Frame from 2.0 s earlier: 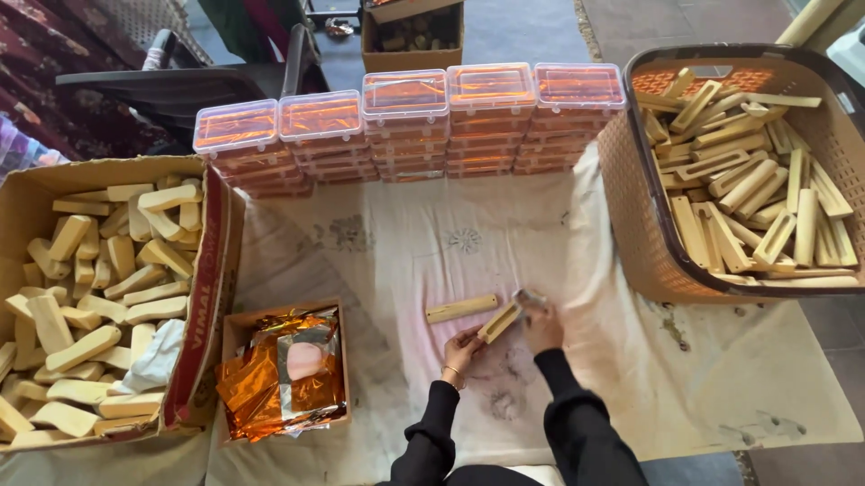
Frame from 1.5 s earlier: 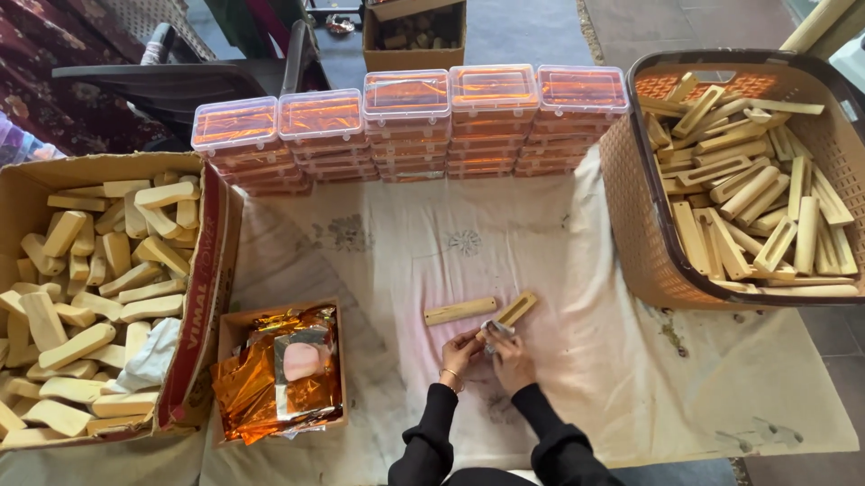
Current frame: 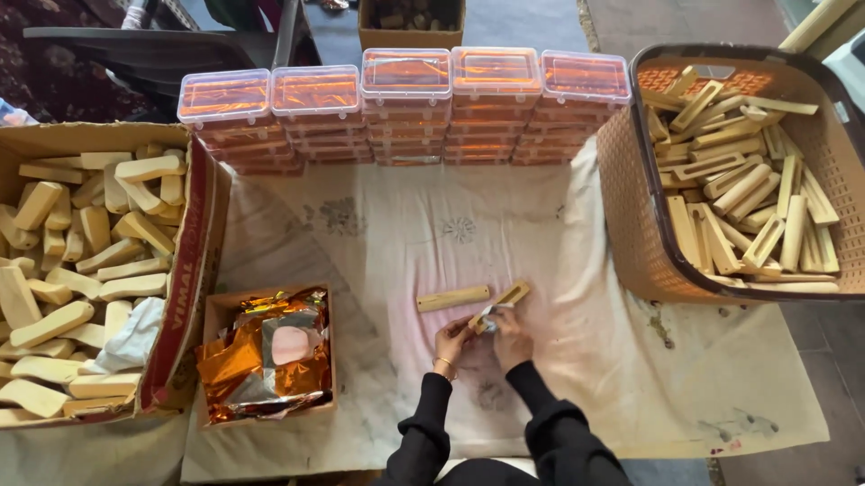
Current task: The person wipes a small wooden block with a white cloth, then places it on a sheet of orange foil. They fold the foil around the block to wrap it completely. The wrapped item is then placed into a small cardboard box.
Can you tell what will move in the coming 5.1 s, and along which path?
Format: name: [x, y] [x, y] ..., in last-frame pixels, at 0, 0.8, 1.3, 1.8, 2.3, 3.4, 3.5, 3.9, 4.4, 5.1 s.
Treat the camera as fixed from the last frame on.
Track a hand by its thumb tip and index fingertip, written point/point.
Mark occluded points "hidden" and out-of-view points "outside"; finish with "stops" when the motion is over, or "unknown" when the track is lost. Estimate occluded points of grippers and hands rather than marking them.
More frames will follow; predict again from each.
slotted wooden block: [501, 305] [503, 305] [492, 317] [492, 321] [489, 322] [495, 310] [495, 308] [488, 313] [481, 314] [494, 309]
small white cloth: [487, 320] [481, 325] [509, 295] [505, 296] [500, 297] [508, 306] [511, 299] [520, 290] [517, 294] [486, 322]
right hand: [501, 327]/[486, 318] [492, 334]/[479, 322] [514, 309]/[500, 290] [511, 310]/[501, 292] [509, 307]/[497, 298] [512, 316]/[499, 301] [511, 313]/[501, 299] [520, 306]/[505, 285] [519, 312]/[507, 290] [493, 334]/[481, 317]

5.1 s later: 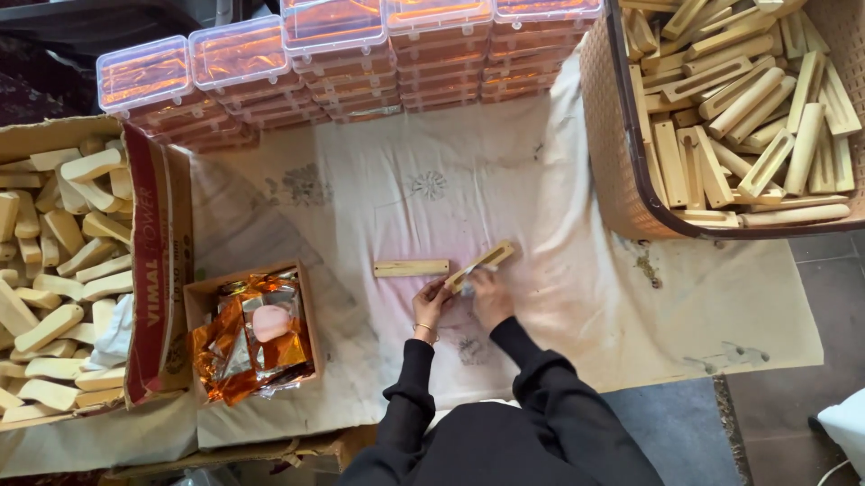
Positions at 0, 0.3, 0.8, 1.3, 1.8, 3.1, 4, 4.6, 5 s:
slotted wooden block: [482, 265] [486, 264] [477, 258] [471, 267] [472, 271] [445, 231] [458, 235] stops
slotted wooden block: [411, 267] [411, 267] [411, 267] [411, 267] [411, 267] [411, 267] [476, 280] [485, 266] [482, 273]
small white cloth: [472, 281] [472, 291] [508, 268] [482, 254] [487, 258] [508, 251] [516, 253] [465, 279] [474, 275]
left hand: [446, 284]/[446, 276] [460, 295]/[454, 276] [448, 279]/[455, 277] [456, 289]/[463, 292] [457, 292]/[463, 291] [410, 249]/[395, 230] [452, 279]/[448, 265] [458, 286]/[458, 272] [453, 284]/[462, 274]
right hand: [480, 292]/[467, 276] [483, 291]/[466, 279] [515, 269]/[509, 252] [491, 272]/[472, 259] [494, 273]/[475, 255] [509, 256]/[505, 234] [518, 260]/[517, 235] [478, 300]/[459, 275] [490, 290]/[475, 265]

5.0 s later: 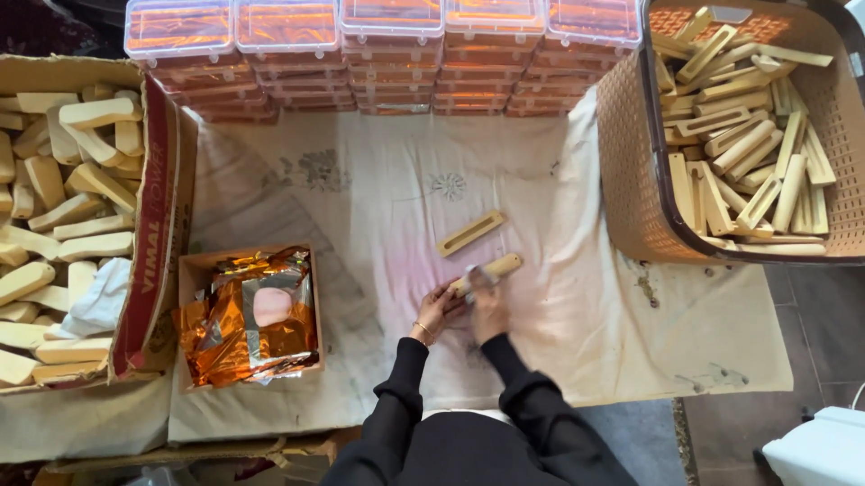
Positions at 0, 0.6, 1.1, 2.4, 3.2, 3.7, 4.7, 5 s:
slotted wooden block: [489, 274] [486, 274] [474, 284] [485, 273] [485, 281] [491, 279] [478, 280] [496, 275]
small white cloth: [474, 279] [475, 282] [504, 270] [474, 280] [482, 285] [473, 289] [499, 284] [490, 281]
right hand: [488, 295]/[477, 269] [477, 304]/[462, 274] [505, 289]/[496, 260] [479, 304]/[466, 275] [490, 304]/[474, 279] [482, 307]/[466, 280] [510, 287]/[496, 271] [497, 295]/[486, 281]

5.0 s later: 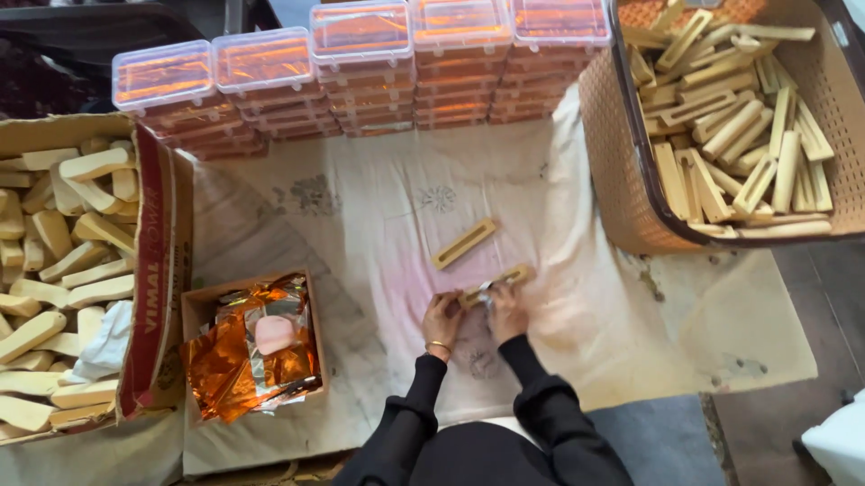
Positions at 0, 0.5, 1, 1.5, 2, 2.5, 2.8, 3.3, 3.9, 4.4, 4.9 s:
small white cloth: [488, 293] [507, 284] [514, 273] [515, 271] [512, 271] [491, 281] [505, 272] [505, 271] [511, 267] [498, 275] [470, 292]
right hand: [496, 306]/[484, 293] [508, 298]/[493, 285] [511, 292]/[499, 273] [518, 294]/[502, 270] [517, 294]/[499, 269] [502, 303]/[484, 282] [505, 289]/[494, 271] [513, 291]/[491, 271] [517, 288]/[498, 265] [507, 298]/[485, 277] [480, 311]/[461, 292]

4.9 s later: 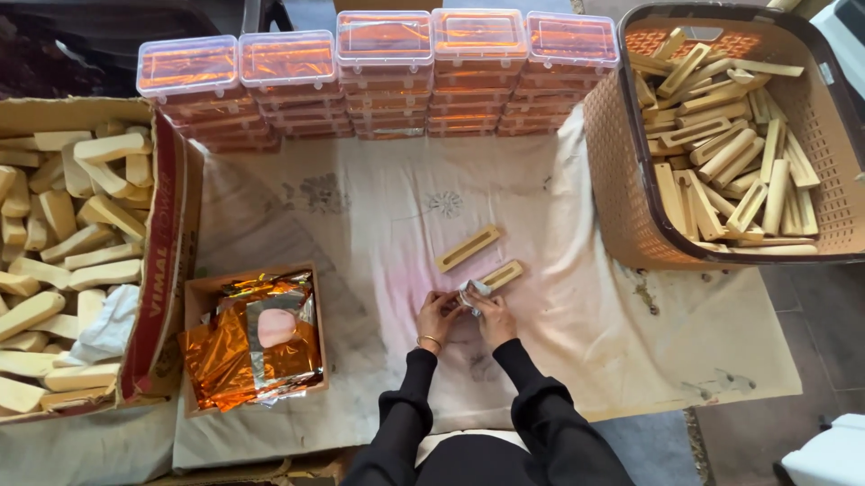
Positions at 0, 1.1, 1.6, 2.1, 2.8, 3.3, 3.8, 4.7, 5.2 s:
slotted wooden block: [466, 247] [466, 247] [466, 247] [471, 246] [461, 256] [488, 285] [483, 291] [481, 273] [481, 273]
slotted wooden block: [493, 281] [478, 289] [485, 283] [481, 295] [481, 290] [487, 293] [483, 298] hidden hidden
small white cloth: [473, 293] [505, 272] [531, 262] [542, 248] stops
left hand: [462, 308]/[457, 292] [459, 308]/[453, 292] [450, 298]/[448, 287] [446, 272]/[449, 256] [435, 278]/[435, 265] [462, 299]/[467, 284] [458, 305]/[460, 286] [398, 391]/[384, 375] [338, 402]/[327, 397]
right hand: [481, 312]/[464, 293] [505, 295]/[488, 276] [535, 276]/[527, 251] [501, 295]/[495, 275] [504, 293]/[506, 271] [503, 298]/[501, 269] [510, 298]/[502, 276] [541, 318]/[543, 300] [431, 320]/[417, 308]

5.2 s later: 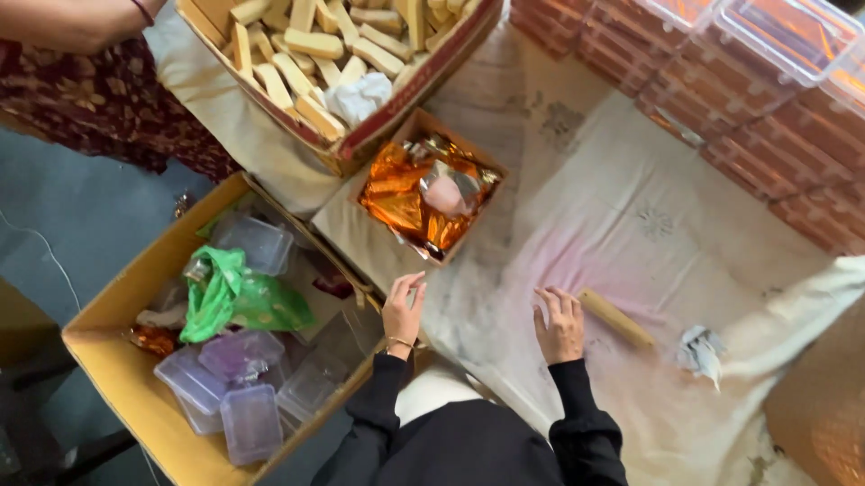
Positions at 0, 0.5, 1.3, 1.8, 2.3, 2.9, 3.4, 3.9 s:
pink rounded stone: [445, 193] [447, 185] [462, 171] [468, 166] [452, 178] stops
orange and silver foil sheet: [439, 207] [434, 194] [439, 191] [435, 190] [409, 155] [436, 191] [552, 309] [579, 321]
left hand: [424, 287]/[421, 276] [424, 207]/[421, 193] [426, 204]/[427, 187] [422, 191]/[418, 192] [394, 171]/[388, 173] [478, 227]/[469, 217] [572, 353]/[584, 319] [537, 290]/[539, 270]
right hand: [537, 307]/[538, 289] [467, 212]/[464, 190] [452, 192]/[480, 163] [456, 188]/[486, 162] [444, 202]/[464, 168] [503, 262]/[523, 246] [579, 333]/[584, 324] [606, 341]/[601, 336]

